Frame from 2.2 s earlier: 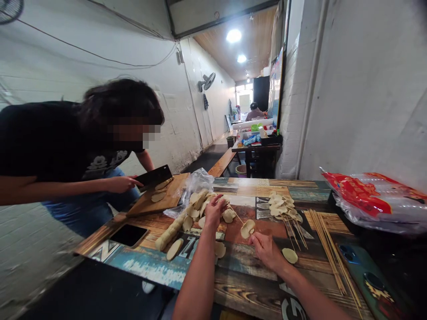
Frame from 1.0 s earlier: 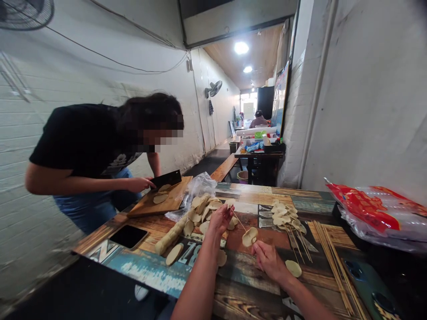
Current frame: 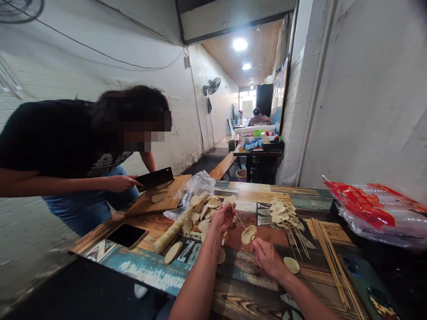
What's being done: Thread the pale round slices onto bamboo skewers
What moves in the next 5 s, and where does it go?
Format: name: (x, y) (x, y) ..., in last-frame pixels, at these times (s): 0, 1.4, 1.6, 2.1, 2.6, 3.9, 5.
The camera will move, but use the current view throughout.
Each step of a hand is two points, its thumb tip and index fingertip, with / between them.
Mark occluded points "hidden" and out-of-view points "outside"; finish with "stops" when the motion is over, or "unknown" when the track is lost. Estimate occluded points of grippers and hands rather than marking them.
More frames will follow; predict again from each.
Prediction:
bamboo skewer with pale slices: (248, 232) (248, 233) (248, 232) (251, 232) (257, 229) (271, 215) (256, 227)
pale round slice: (230, 202) (232, 205) (231, 204) (238, 208) (255, 221) (268, 209) (250, 220)
left hand: (232, 203)/(227, 205) (234, 202)/(233, 204) (232, 201)/(230, 202) (240, 206)/(238, 208) (255, 216)/(254, 217) (225, 223)/(229, 217) (235, 210)/(233, 209)
right hand: (251, 240)/(253, 253) (251, 240)/(252, 254) (251, 241)/(252, 253) (253, 239)/(253, 252) (259, 234)/(257, 245) (274, 223)/(269, 232) (261, 234)/(260, 244)

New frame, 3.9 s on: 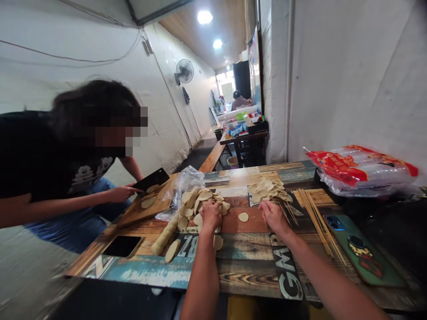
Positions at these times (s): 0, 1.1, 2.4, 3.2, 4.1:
bamboo skewer with pale slices: (259, 195) (245, 209) (239, 216) stops
pale round slice: (255, 189) (239, 203) (234, 212) stops
pale round slice: hidden (223, 197) (210, 194) (213, 193) (216, 196)
left hand: (218, 211)/(222, 205) (224, 197)/(223, 197) (212, 194)/(211, 195) (216, 195)/(215, 194) (219, 195)/(218, 195)
right hand: (262, 201)/(259, 211) (251, 214)/(251, 224) (248, 222)/(250, 233) stops

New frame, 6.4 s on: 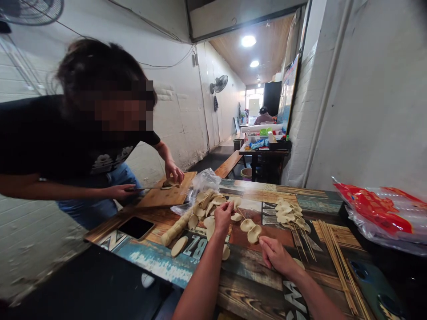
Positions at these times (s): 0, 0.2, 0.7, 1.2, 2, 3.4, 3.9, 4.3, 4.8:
bamboo skewer with pale slices: (252, 231) (252, 230) (252, 232) (251, 231) (252, 232) (259, 223) (256, 225) (253, 226) (251, 229)
pale round slice: (247, 225) (247, 224) (247, 226) (246, 225) (248, 224) (257, 219) (254, 219) (250, 220) (246, 223)
pale round slice: (234, 202) (234, 201) (235, 203) (235, 202) (237, 207) (252, 212) (250, 213) (246, 218) (236, 220)
left hand: (235, 202)/(235, 204) (234, 202)/(235, 203) (235, 202)/(233, 200) (234, 201)/(231, 202) (237, 203)/(235, 203) (244, 203)/(253, 206) (252, 210)/(252, 206) (245, 207)/(244, 204) (236, 203)/(234, 200)
right hand: (259, 240)/(263, 252) (259, 240)/(263, 252) (259, 241)/(263, 253) (257, 241)/(260, 253) (257, 242)/(256, 253) (266, 230)/(262, 240) (261, 234)/(259, 243) (259, 235)/(256, 245) (259, 238)/(258, 249)

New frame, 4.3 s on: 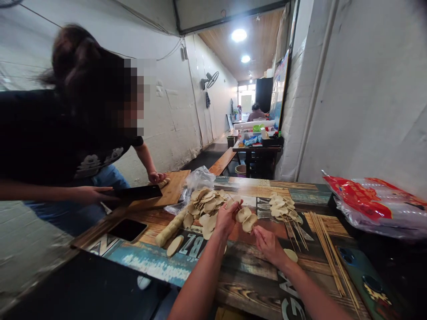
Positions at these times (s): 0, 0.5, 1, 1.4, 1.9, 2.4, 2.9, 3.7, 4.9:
pale round slice: (241, 213) (231, 216) (232, 216) (231, 216) (231, 217) hidden hidden (247, 210) hidden
pale round slice: hidden (227, 197) (227, 198) (227, 196) (229, 197) (230, 198) (233, 200) (245, 204) (245, 210)
left hand: (240, 202)/(238, 200) (231, 199)/(229, 197) (229, 199)/(227, 196) (223, 195)/(226, 195) (229, 197)/(229, 197) (226, 195)/(230, 196) (231, 198)/(232, 200) (240, 200)/(247, 202) (244, 203)/(246, 205)

